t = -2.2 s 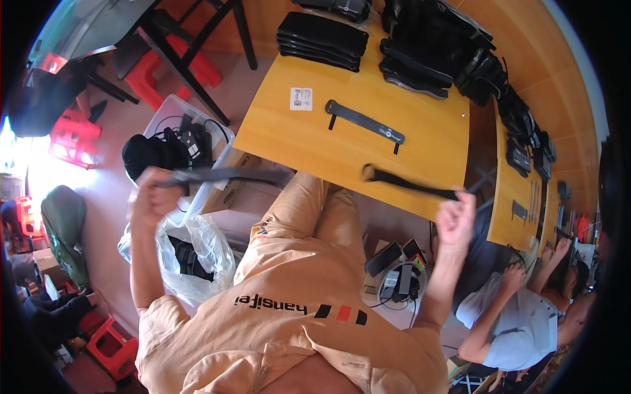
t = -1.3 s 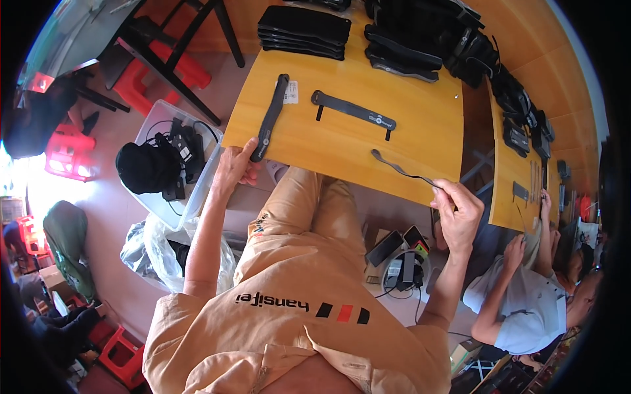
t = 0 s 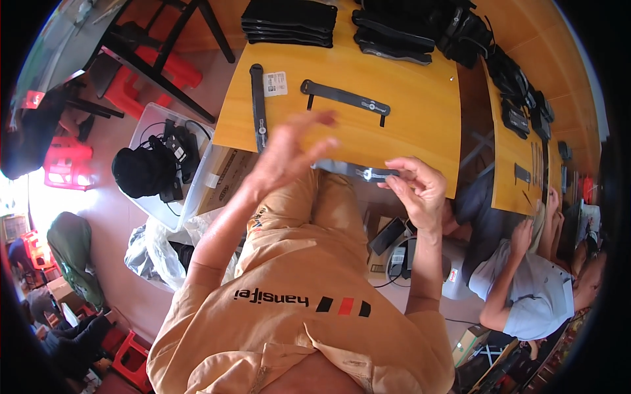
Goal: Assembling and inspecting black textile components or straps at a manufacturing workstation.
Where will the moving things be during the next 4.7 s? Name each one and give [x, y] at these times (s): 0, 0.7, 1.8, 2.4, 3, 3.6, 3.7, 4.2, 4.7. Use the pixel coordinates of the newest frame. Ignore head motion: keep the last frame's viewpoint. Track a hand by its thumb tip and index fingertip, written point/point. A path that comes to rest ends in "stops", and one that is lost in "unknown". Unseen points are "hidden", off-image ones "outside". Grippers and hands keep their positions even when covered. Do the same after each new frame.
dark gray logo strap: [353, 170] [341, 117] [344, 106] stops
left hand: [332, 142]/[327, 122] [306, 107]/[305, 111] [304, 94]/[298, 95] stops
right hand: [392, 176]/[390, 164] [387, 130]/[389, 128] [386, 118]/[388, 115] stops

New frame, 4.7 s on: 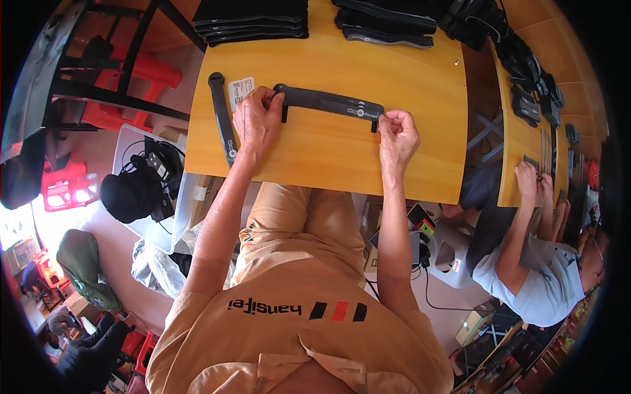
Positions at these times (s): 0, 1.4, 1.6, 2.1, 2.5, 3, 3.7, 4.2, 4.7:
bunch of dark gray logo straps: [222, 117] [222, 117] [222, 117] [222, 117] [222, 117] [222, 117] [222, 117] [225, 114] [238, 152]
left hand: [280, 95]/[272, 100] [282, 92]/[272, 97] [282, 91]/[272, 93] [282, 91]/[273, 91] [280, 94]/[269, 89] [286, 96]/[268, 76] [322, 129]/[311, 87] [239, 138]/[217, 133] [252, 175]/[258, 167]
right hand: [382, 116]/[387, 116] [382, 114]/[386, 113] [381, 112]/[385, 112] [382, 111]/[386, 111] [380, 113]/[385, 114] [376, 118]/[385, 104] [372, 124]/[387, 105] [410, 126]/[404, 117] [373, 153]/[366, 145]

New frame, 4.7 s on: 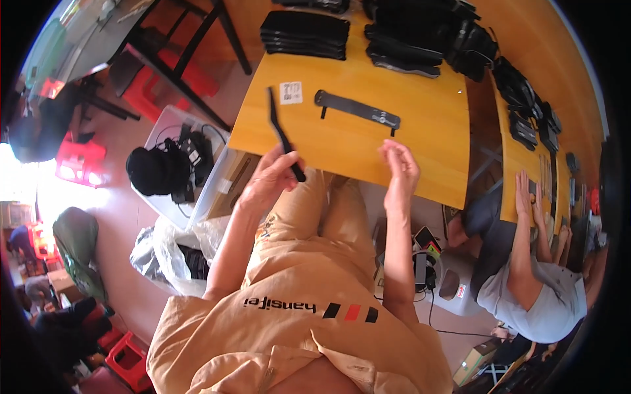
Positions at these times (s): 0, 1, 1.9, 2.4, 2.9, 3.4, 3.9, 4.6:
bunch of dark gray logo straps: [282, 135] [299, 133] [321, 125] [322, 128] [324, 119] [322, 120] [319, 119] [314, 122]
left hand: [293, 151]/[297, 150] [324, 172]/[331, 165] [354, 173]/[353, 166] [355, 177]/[352, 171] [365, 179]/[357, 172] [362, 181]/[355, 176] [358, 181]/[353, 173] [353, 179]/[351, 171]
right hand: [391, 148]/[385, 143] [340, 185]/[339, 175] [368, 185]/[368, 180] [368, 189]/[367, 184] [376, 185]/[373, 179] [369, 188]/[369, 181] [366, 184]/[367, 176] [363, 181]/[365, 172]

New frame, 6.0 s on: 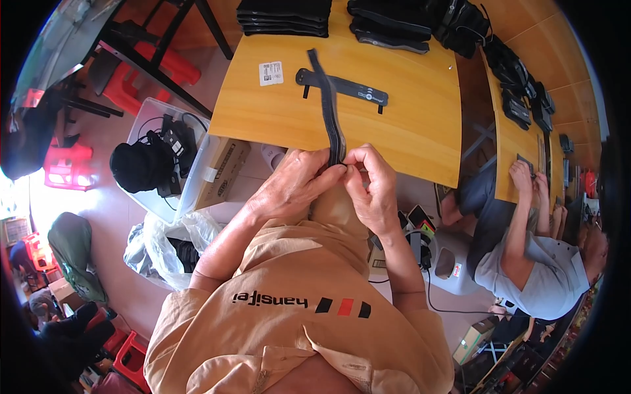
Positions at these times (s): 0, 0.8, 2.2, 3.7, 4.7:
bunch of dark gray logo straps: [328, 103] [342, 141] [250, 103] [251, 97] [251, 97]
dark gray logo strap: hidden hidden [411, 173] [341, 101] [342, 95]
left hand: [339, 170]/[328, 170] [336, 188]/[324, 210] [239, 135]/[257, 151] [300, 90]/[297, 94] [301, 85]/[293, 85]
right hand: [348, 166]/[349, 162] [339, 195]/[352, 201] [442, 186]/[449, 188] [382, 114]/[384, 111] [384, 107]/[386, 105]

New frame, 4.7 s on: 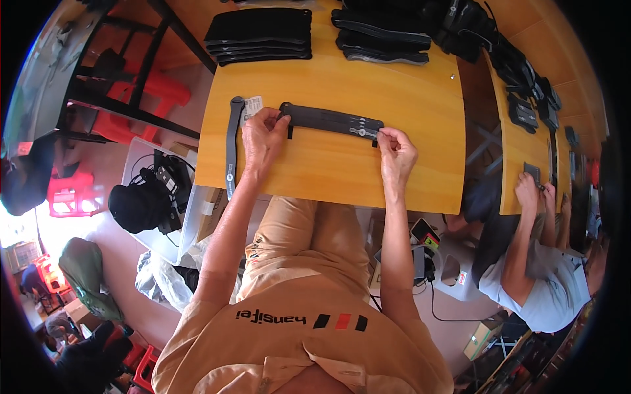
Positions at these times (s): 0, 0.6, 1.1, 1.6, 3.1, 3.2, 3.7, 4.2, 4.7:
left hand: [286, 118]/[279, 117] [287, 117]/[278, 117] [286, 117]/[277, 117] [286, 117]/[277, 116] [287, 115]/[278, 115] [287, 115]/[278, 114] [287, 114]/[277, 113] [285, 113]/[270, 107] [323, 141]/[304, 103]

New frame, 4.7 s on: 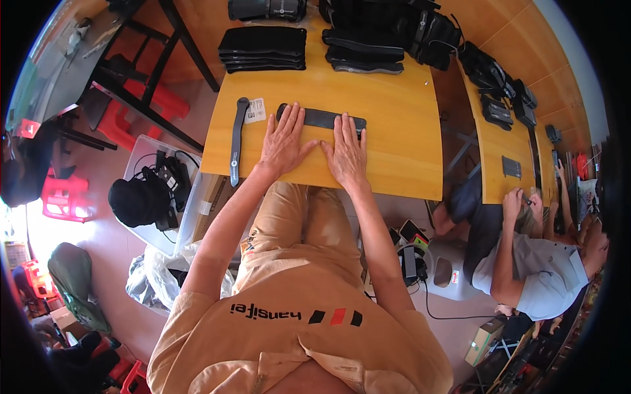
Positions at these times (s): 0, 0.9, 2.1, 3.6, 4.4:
bunch of dark gray logo straps: [237, 139] [238, 134] [268, 151] [262, 149] [266, 146]
left hand: [315, 138]/[299, 106] [244, 163]/[226, 155] [307, 195]/[310, 185] [310, 197]/[307, 179] [304, 195]/[307, 183]
right hand: [326, 140]/[341, 117] [384, 141]/[383, 136] [321, 204]/[317, 195] [316, 195]/[312, 187] [317, 199]/[311, 188]

